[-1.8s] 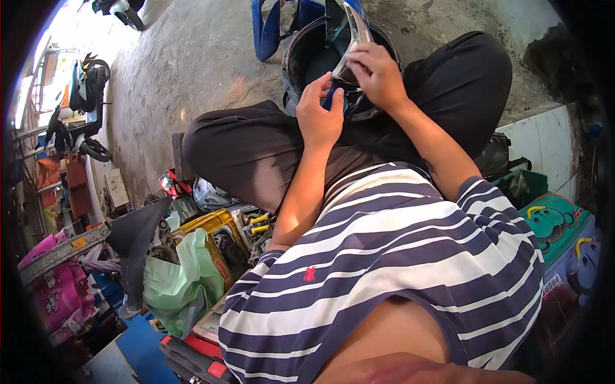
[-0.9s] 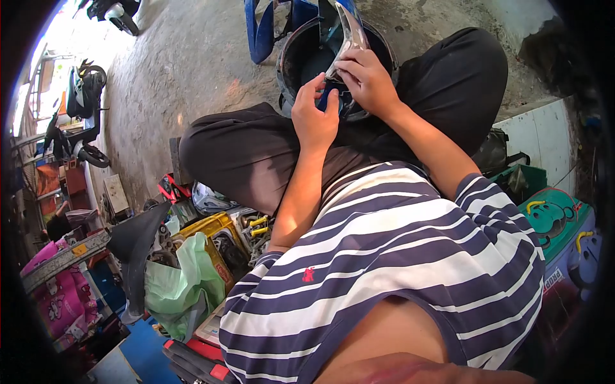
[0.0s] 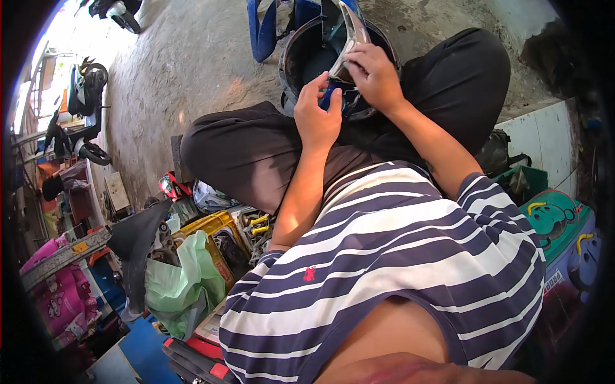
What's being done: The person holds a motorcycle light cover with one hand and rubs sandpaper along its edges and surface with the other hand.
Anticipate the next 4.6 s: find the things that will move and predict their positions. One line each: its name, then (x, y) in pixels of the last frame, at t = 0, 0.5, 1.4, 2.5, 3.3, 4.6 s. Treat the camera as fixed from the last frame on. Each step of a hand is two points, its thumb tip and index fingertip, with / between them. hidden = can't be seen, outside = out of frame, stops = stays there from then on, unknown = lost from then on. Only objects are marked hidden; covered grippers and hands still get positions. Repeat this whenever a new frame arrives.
small folded piece of sandpaper: (350, 61) (352, 58) (346, 61) (343, 62) (353, 50) (338, 69)
right hand: (349, 64)/(347, 56) (348, 60)/(347, 54) (346, 63)/(344, 56) (342, 65)/(338, 58) (350, 54)/(349, 45) (343, 73)/(334, 63)

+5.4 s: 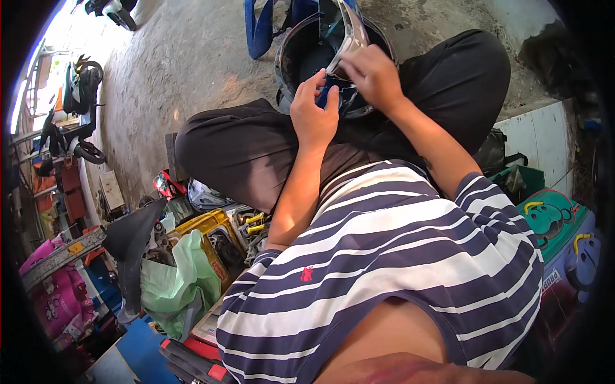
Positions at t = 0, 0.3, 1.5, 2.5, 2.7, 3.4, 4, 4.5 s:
small folded piece of sandpaper: (346, 60) (348, 54) (353, 41) (357, 36) (342, 60) (356, 35) (409, 19) (351, 44)
right hand: (346, 62)/(343, 53) (346, 57)/(346, 51) (343, 50)/(345, 43) (348, 43)/(349, 38) (340, 62)/(339, 56) (349, 39)/(350, 35) outside (347, 37)/(342, 34)

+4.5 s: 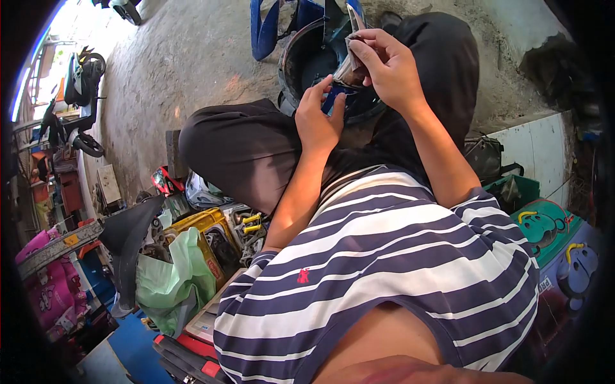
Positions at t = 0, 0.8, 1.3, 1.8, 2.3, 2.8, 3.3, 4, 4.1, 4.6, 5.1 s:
small folded piece of sandpaper: (356, 52) (371, 41) (356, 42) (365, 37) (345, 52) (361, 35) (350, 54) (350, 49) (363, 36) (345, 52) (360, 35)
left hand: (342, 96)/(330, 76) (344, 93)/(330, 69) (344, 83)/(334, 60) (338, 93)/(328, 64) (340, 90)/(330, 64) (342, 91)/(331, 65) stops
right hand: (352, 46)/(347, 42) (365, 42)/(368, 37) (354, 45)/(356, 38) (360, 37)/(362, 33) (345, 55)/(346, 49) (356, 35)/(359, 32) (346, 57)/(349, 51) (345, 54)/(348, 46) (357, 37)/(362, 32) (343, 59)/(343, 53) (354, 35)/(357, 32)

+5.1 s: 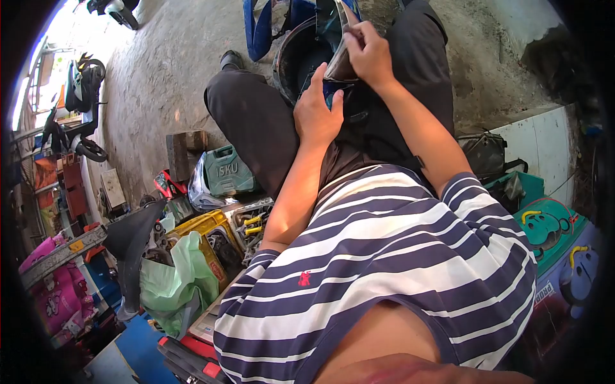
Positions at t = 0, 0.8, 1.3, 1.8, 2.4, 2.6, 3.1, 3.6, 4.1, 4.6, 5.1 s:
small folded piece of sandpaper: (352, 33) (345, 38) (340, 49) (352, 34) (343, 39) (335, 53) (345, 41) (346, 41) (329, 61) (342, 48) (337, 56)
right hand: (346, 33)/(349, 30) (342, 41)/(345, 35) (338, 54)/(339, 48) (345, 39)/(347, 34) (340, 44)/(341, 37) (333, 59)/(332, 52) (342, 47)/(344, 40) (343, 47)/(346, 39) (330, 67)/(331, 57) (339, 54)/(342, 46) (334, 62)/(336, 53)

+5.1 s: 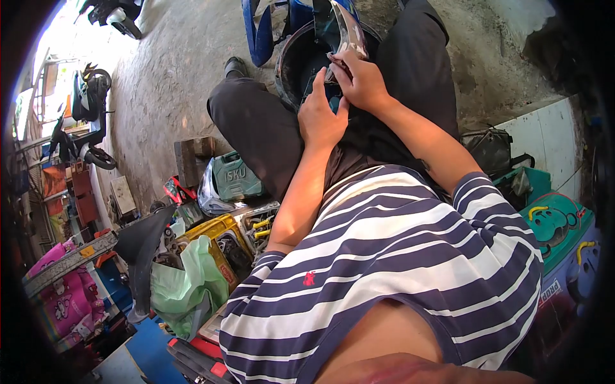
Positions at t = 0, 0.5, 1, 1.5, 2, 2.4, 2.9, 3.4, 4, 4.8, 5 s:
small folded piece of sandpaper: (335, 60) (341, 51) (345, 47) (342, 56) (342, 57) (340, 55) (342, 56) (342, 54) (342, 54) (339, 56) (335, 50)
right hand: (333, 66)/(334, 56) (337, 56)/(338, 48) (339, 55)/(341, 48) (337, 62)/(341, 54) (336, 62)/(340, 54) (336, 61)/(339, 52) (337, 63)/(341, 52) (337, 60)/(340, 51) (338, 61)/(341, 52) (338, 59)/(339, 50) (333, 56)/(336, 48)

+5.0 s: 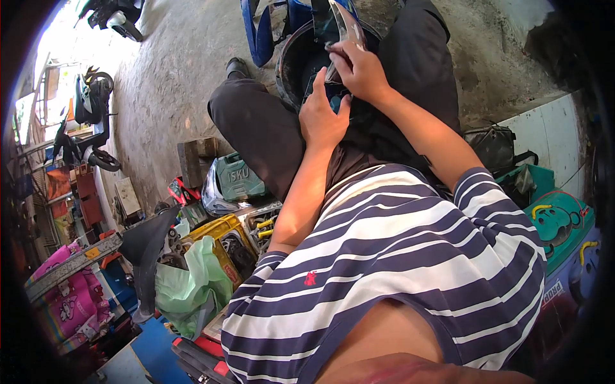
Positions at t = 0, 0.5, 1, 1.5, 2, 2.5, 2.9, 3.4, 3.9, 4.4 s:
small folded piece of sandpaper: (333, 50) (344, 38) (333, 55) (337, 47) (345, 41) (334, 53) (332, 60) (346, 38) (329, 64) (349, 37)
right hand: (332, 55)/(334, 47) (338, 45)/(339, 37) (333, 61)/(333, 53) (336, 53)/(336, 44) (343, 45)/(344, 38) (333, 59)/(331, 49) (334, 60)/(332, 51) (344, 43)/(343, 34) (333, 65)/(330, 55) (346, 40)/(345, 32)

